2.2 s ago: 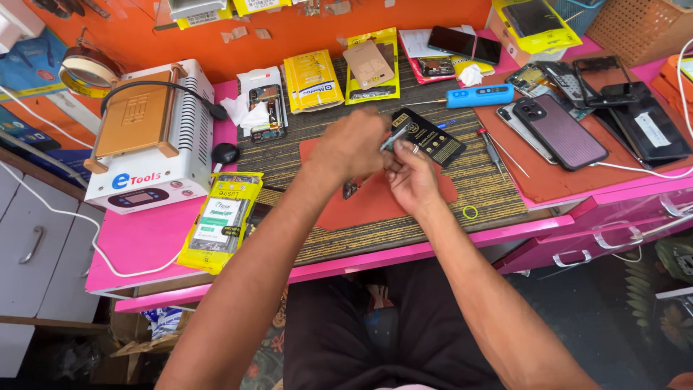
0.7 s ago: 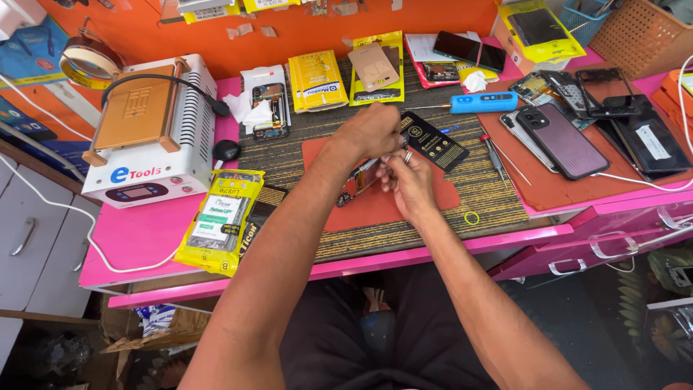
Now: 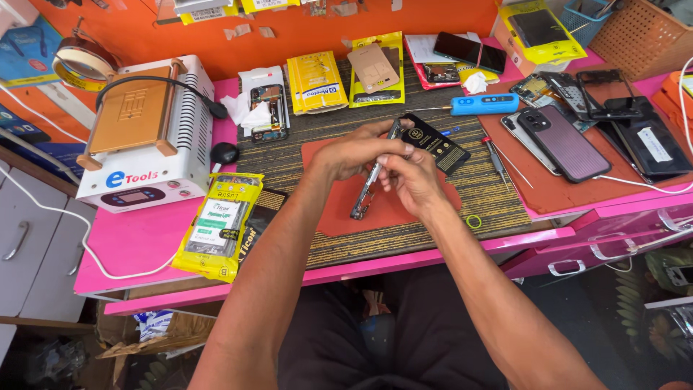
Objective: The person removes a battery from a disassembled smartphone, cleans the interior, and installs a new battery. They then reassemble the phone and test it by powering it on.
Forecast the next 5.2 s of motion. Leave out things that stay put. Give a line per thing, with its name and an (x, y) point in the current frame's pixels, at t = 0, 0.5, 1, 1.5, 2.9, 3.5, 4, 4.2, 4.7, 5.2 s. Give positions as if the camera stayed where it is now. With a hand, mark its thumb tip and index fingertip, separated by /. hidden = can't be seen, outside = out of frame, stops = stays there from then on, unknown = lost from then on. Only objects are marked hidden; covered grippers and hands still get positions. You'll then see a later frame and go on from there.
disassembled smartphone frame: (375, 173) (376, 185) (376, 185) (355, 178) stops
left hand: (408, 150)/(411, 126) (390, 163)/(404, 138) (395, 160)/(399, 142) (369, 149)/(382, 134) (364, 150)/(378, 136) stops
right hand: (384, 158)/(384, 158) (388, 170)/(388, 176) (392, 169)/(391, 178) (370, 158)/(373, 163) (367, 161)/(373, 170) stops

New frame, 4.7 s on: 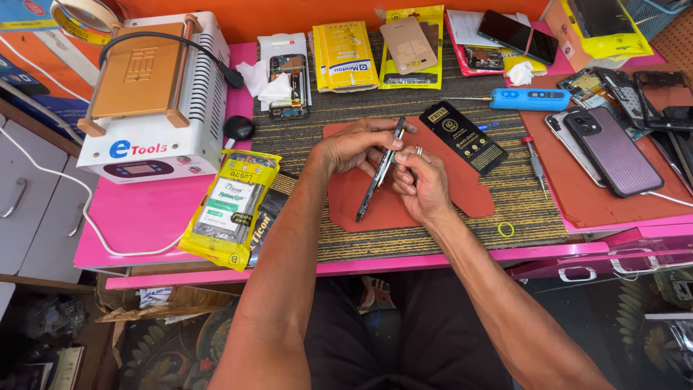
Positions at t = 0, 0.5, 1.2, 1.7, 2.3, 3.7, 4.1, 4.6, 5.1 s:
disassembled smartphone frame: (381, 170) (380, 170) (380, 170) (381, 172) (357, 167) (365, 168) (363, 158) (363, 154) (393, 173)
silver phone battery with yellow edge: hidden hidden hidden (388, 169) (390, 166) (364, 126) (416, 133) (468, 140) (468, 140)
left hand: (398, 142)/(411, 128) (397, 143)/(412, 129) (399, 143)/(411, 132) (398, 144)/(408, 135) (363, 136)/(388, 125) (345, 109)/(375, 113) (334, 106)/(379, 121) (313, 131)/(342, 106) (367, 156)/(368, 154)
right hand: (402, 155)/(406, 166) (402, 156)/(405, 166) (404, 157)/(408, 168) (403, 158)/(408, 168) (412, 163)/(417, 173) (369, 139)/(377, 108) (470, 137)/(455, 112) (407, 168)/(418, 140) (433, 138)/(432, 114)

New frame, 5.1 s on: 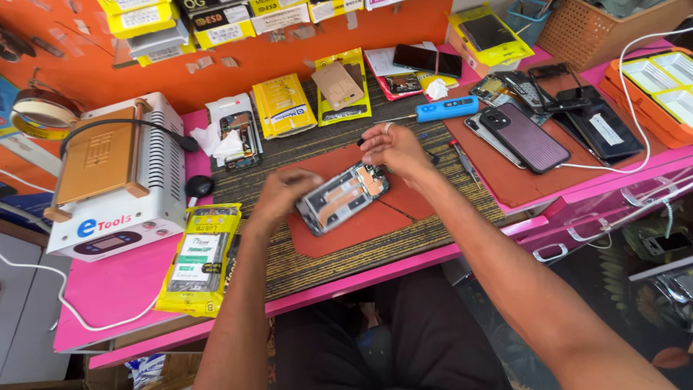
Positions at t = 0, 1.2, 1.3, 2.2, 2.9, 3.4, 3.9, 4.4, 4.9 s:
left hand: (315, 186)/(317, 185) (331, 220)/(309, 167) (332, 219)/(310, 172) (338, 225)/(315, 186) (339, 221)/(314, 185) (343, 226)/(324, 181) (360, 222)/(335, 179) (360, 222)/(338, 179) (365, 210)/(343, 173)
right hand: (371, 159)/(366, 140) (360, 180)/(355, 169) (361, 178)/(356, 169) (344, 205)/(346, 204) (345, 196)/(350, 197) (374, 187)/(368, 179) (366, 197)/(365, 194) (377, 196)/(365, 191) (372, 175)/(368, 172)

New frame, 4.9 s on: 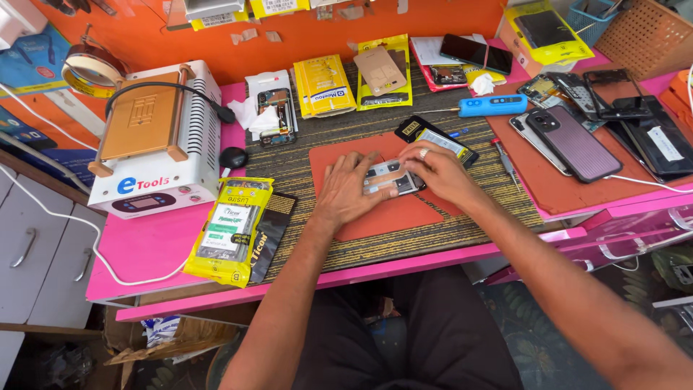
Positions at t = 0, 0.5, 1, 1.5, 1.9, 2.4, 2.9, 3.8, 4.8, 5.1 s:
disassembled smartphone frame: (387, 179) (376, 181) (371, 182) (377, 180) (377, 180) (379, 180) (381, 179) (372, 179) stops
left hand: (395, 197)/(376, 158) (405, 187)/(394, 178) (399, 184)/(392, 174) (370, 197)/(367, 176) (359, 202)/(362, 188) (363, 190)/(365, 185) (366, 191)/(366, 186) (362, 211)/(333, 143) (367, 211)/(341, 149) (379, 211)/(351, 167)
right hand: (406, 163)/(402, 160) (424, 170)/(399, 154) (406, 193)/(397, 150) (403, 197)/(389, 158) (396, 201)/(389, 182) (393, 202)/(389, 165) (392, 203)/(389, 166) (367, 194)/(369, 188) (385, 199)/(389, 184) (385, 186)/(386, 181)

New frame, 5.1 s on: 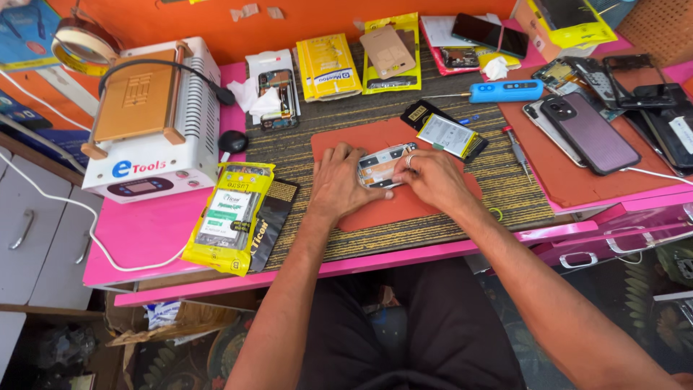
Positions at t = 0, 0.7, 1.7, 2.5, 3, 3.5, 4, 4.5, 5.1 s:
left hand: (391, 202)/(362, 155) (387, 198)/(367, 153) (393, 193)/(372, 144) (392, 196)/(372, 149) stops
right hand: (397, 176)/(398, 171) (403, 155)/(393, 152) (407, 168)/(407, 164) (410, 156)/(405, 149) (412, 157)/(400, 148) (407, 150)/(404, 146) (403, 139)/(407, 136) (396, 161)/(396, 143) (401, 156)/(402, 151)

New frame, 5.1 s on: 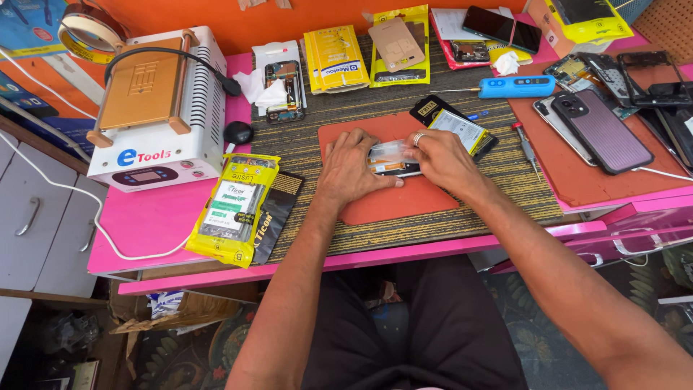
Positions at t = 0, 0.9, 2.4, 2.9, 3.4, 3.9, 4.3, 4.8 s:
disassembled smartphone frame: (391, 161) (394, 164) (377, 164) (372, 163) (378, 161) (391, 161) stops
clear plastic adhesive film: (391, 151) (392, 145) hidden hidden hidden (416, 143) (414, 132) (406, 140)
left hand: (401, 191)/(377, 144) (399, 195)/(374, 145) (393, 191)/(363, 118) (391, 191)/(360, 116) (391, 185)/(362, 118) (392, 188)/(365, 124) (413, 192)/(386, 149) (415, 189)/(388, 145)
right hand: (410, 152)/(411, 147) (414, 140)/(400, 119) (391, 157)/(373, 138) (372, 163)/(382, 157) (385, 145)/(392, 149) (431, 119)/(431, 131) (403, 147)/(428, 130) (406, 151)/(419, 147)

